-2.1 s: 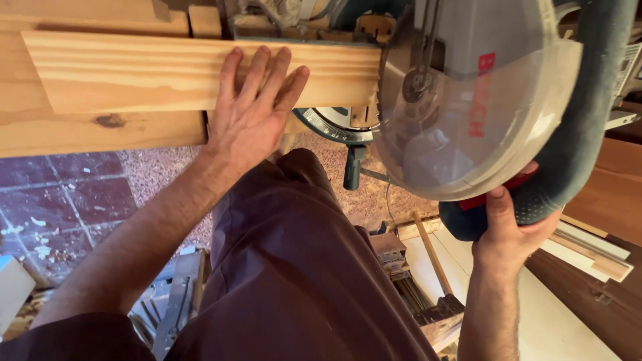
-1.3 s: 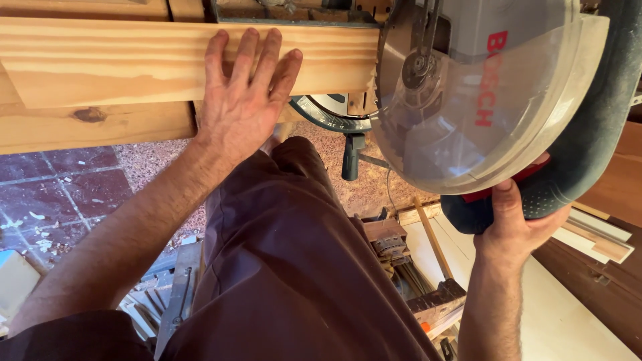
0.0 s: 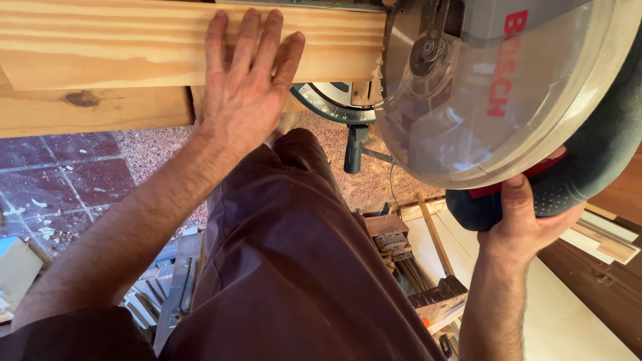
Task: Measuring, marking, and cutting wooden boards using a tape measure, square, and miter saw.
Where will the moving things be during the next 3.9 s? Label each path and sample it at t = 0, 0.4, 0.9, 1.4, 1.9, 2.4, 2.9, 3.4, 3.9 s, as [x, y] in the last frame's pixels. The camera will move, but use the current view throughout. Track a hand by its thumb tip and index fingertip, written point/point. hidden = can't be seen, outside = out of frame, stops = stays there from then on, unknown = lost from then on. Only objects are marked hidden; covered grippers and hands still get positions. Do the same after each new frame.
Bosch miter saw: [497, 78] [505, 77] [534, 79] [500, 78] [491, 75] [490, 69] [486, 71] [477, 70] [464, 70]
left hand: [283, 85]/[297, 34] [289, 85]/[305, 28] [284, 93]/[304, 30] [276, 95]/[303, 29] [279, 90]/[303, 29] [271, 99]/[301, 28] [275, 98]/[302, 30] stops
right hand: [512, 173]/[561, 138] [527, 180]/[594, 132] [577, 176]/[582, 180] [520, 175]/[554, 161] [509, 174]/[549, 158] [505, 178]/[534, 168] [496, 178]/[526, 170] [488, 175]/[518, 162] [471, 172]/[508, 160]

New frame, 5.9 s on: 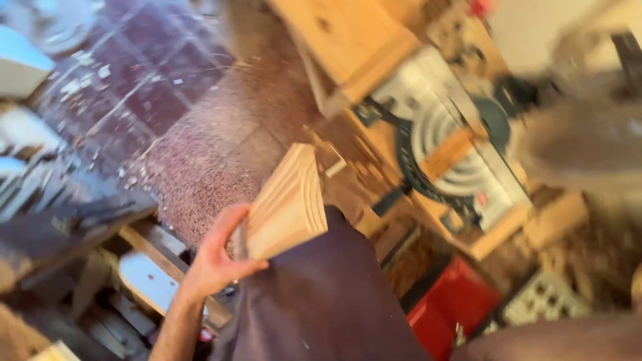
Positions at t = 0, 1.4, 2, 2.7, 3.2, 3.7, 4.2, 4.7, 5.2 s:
pine board: [286, 206] outside outside outside outside outside outside outside outside
left hand: [266, 268]/[249, 212] outside outside outside outside outside outside outside outside
right hand: [614, 212]/[584, 156] outside outside outside outside outside outside outside outside

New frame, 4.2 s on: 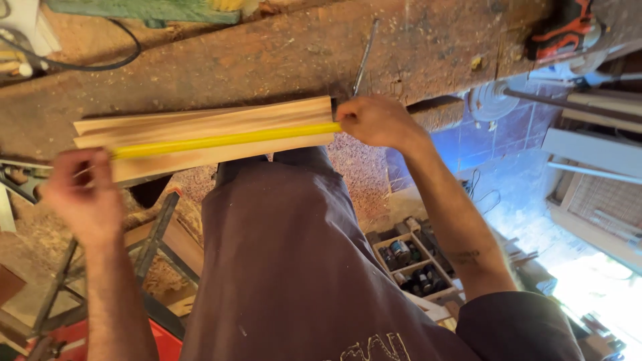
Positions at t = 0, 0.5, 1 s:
pine board: [211, 138] [211, 130] [197, 86]
yellow and black tape measure: [347, 120] [422, 42] [430, 36]
left hand: [105, 153]/[109, 155] [201, 156]/[194, 105] [179, 130]/[164, 70]
right hand: [347, 120]/[344, 131] [421, 38]/[424, 34] [392, 56]/[408, 39]

